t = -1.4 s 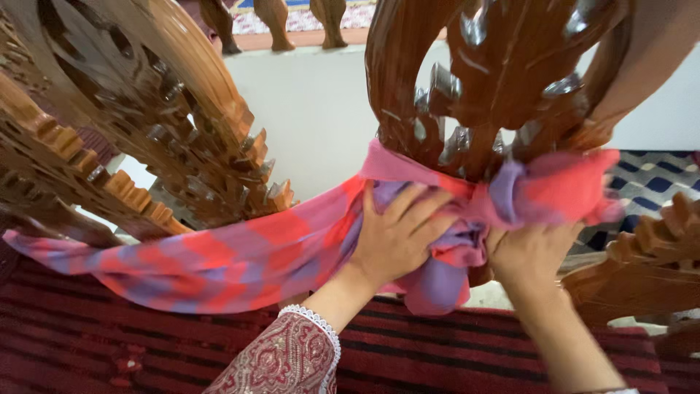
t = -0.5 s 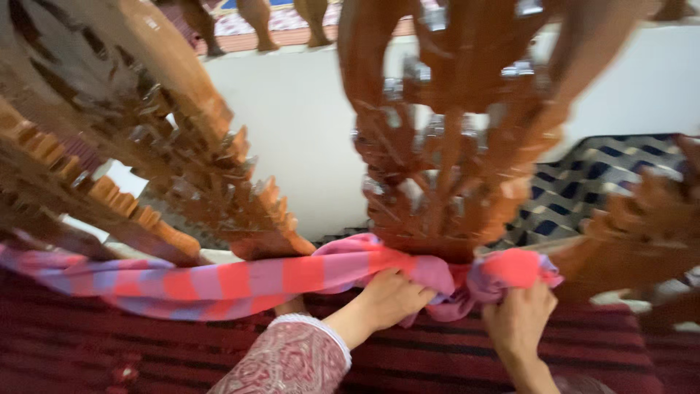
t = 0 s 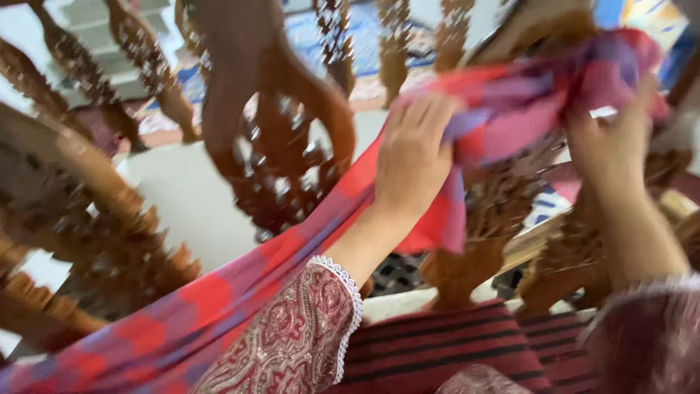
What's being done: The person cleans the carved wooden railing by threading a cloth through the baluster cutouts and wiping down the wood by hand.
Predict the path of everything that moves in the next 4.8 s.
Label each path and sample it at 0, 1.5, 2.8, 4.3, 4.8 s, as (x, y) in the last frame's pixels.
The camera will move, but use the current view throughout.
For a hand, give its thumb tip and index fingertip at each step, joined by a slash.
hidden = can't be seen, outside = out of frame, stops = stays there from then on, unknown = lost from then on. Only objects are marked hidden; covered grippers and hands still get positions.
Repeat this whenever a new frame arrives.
red and purple checked cloth: (345, 202) (310, 160) (296, 216) (479, 89) (486, 82)
left hand: (447, 131)/(464, 105) (394, 19)/outside (367, 80)/(344, 51) (467, 140)/(472, 88) (482, 149)/(477, 111)
right hand: (572, 84)/(597, 61) (485, 12)/outside (481, 56)/(486, 21) (515, 139)/(555, 80) (510, 117)/(527, 83)

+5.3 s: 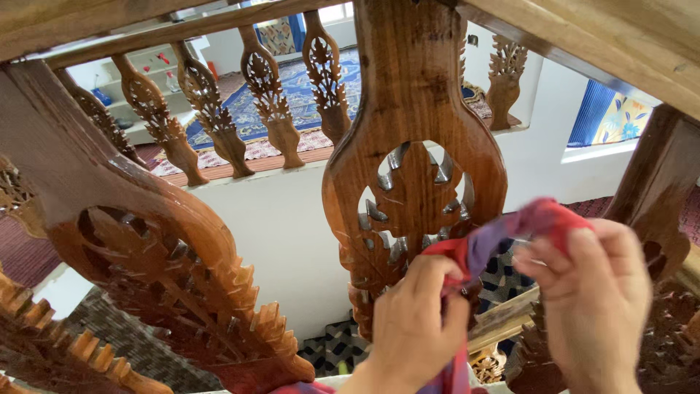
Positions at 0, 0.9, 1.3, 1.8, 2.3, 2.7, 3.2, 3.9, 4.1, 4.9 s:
red and purple checked cloth: (470, 252) (449, 342) (442, 343) (298, 392) outside outside (302, 391) (300, 383) (301, 384) (313, 389)
left hand: (454, 293)/(449, 274) (453, 275)/(454, 256) (440, 284)/(438, 263) (463, 291)/(446, 253) (476, 306)/(466, 267) (479, 307)/(468, 266) (478, 305)/(467, 268) (478, 305)/(470, 271) (479, 294)/(470, 262) (457, 295)/(450, 266)
right hand: (584, 235)/(580, 232) (426, 225)/(468, 187) (433, 225)/(472, 181) (453, 214)/(478, 184) (459, 231)/(489, 188) (458, 220)/(476, 213) (448, 220)/(479, 191) (454, 210)/(476, 197) (453, 198)/(469, 193) (440, 182)/(470, 159)

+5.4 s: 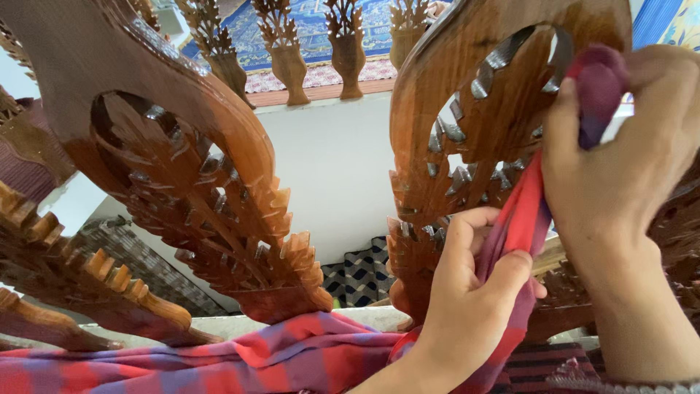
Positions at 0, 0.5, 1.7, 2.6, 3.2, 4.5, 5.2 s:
red and purple checked cloth: (334, 348) (321, 345) (327, 354) (333, 370) (332, 377) (332, 342) (341, 334)
left hand: (523, 256)/(511, 222) (513, 250)/(500, 218) (539, 250)/(530, 222) (517, 267)/(507, 239) (485, 250)/(481, 224) (453, 256)/(457, 241) (460, 264)/(465, 251)
right hand: (569, 109)/(597, 96) (521, 129)/(575, 79) (522, 110)/(554, 107) (481, 129)/(521, 109) (450, 125)/(476, 102) (501, 172)/(507, 192) (444, 210)/(451, 194)

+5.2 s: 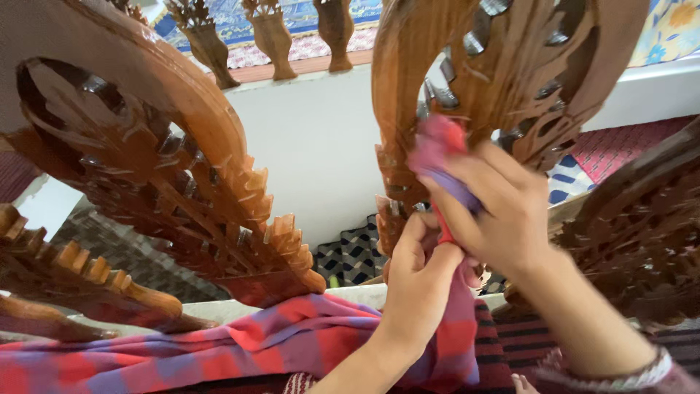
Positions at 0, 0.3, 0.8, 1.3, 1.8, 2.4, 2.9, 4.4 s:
red and purple checked cloth: (328, 331) (330, 337) (329, 328) (323, 335) (311, 334) (301, 330) (306, 331) (331, 327)
left hand: (457, 244)/(462, 229) (463, 254)/(467, 237) (433, 230)/(437, 217) (450, 238)/(454, 224) (453, 239)/(457, 221) (447, 232)/(447, 218) (456, 240)/(458, 224) (459, 240)/(468, 225)
right hand: (435, 185)/(443, 166) (507, 181)/(507, 193) (410, 176)/(459, 127) (421, 184)/(446, 133) (429, 165)/(449, 150) (429, 180)/(462, 128) (441, 178)/(450, 151) (449, 182)/(500, 164)

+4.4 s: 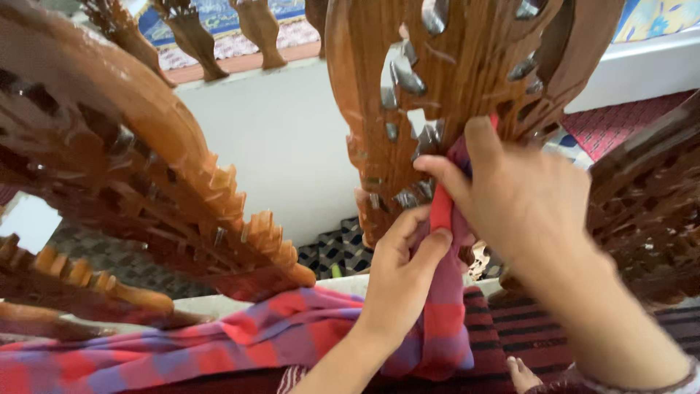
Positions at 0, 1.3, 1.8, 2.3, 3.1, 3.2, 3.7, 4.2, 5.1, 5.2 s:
red and purple checked cloth: (317, 326) (322, 328) (315, 315) (314, 322) (311, 323) (311, 321) (319, 314) (330, 316) stops
left hand: (446, 232)/(455, 216) (464, 281)/(469, 268) (433, 272)/(439, 263) (424, 275)/(427, 268) (428, 272)/(430, 265) (424, 267)/(429, 259) (446, 291)/(453, 276) (463, 284)/(465, 275) (439, 264)/(440, 256) (437, 265)/(438, 255)
right hand: (433, 171)/(486, 150) (456, 233)/(471, 203) (446, 198)/(466, 179) (415, 222)/(425, 190) (408, 228)/(430, 206) (408, 218)/(438, 196) (434, 238)/(442, 202) (485, 208)/(510, 221) (447, 191)/(462, 196) (441, 195)/(454, 194)

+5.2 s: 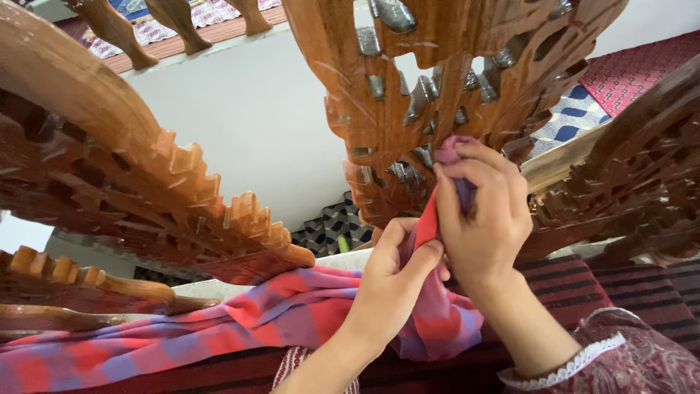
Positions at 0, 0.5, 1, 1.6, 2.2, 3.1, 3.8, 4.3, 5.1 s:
red and purple checked cloth: (317, 306) (314, 312) (318, 313) (323, 302) (310, 311) (441, 302) (369, 311) (367, 319) (352, 306)
left hand: (437, 243)/(439, 232) (430, 255)/(440, 236) (463, 256)/(464, 255) (441, 245)/(450, 239) (451, 256)/(455, 252) (524, 159)/(503, 187) (530, 200)/(542, 218) (546, 219)/(559, 243) (570, 203)/(571, 222)
right hand: (440, 163)/(454, 161) (416, 217)/(445, 143) (466, 210)/(477, 187) (427, 204)/(468, 159) (446, 195)/(454, 160) (502, 67)/(486, 55) (489, 93)/(472, 92) (534, 84)/(519, 82) (501, 14)/(489, 14)

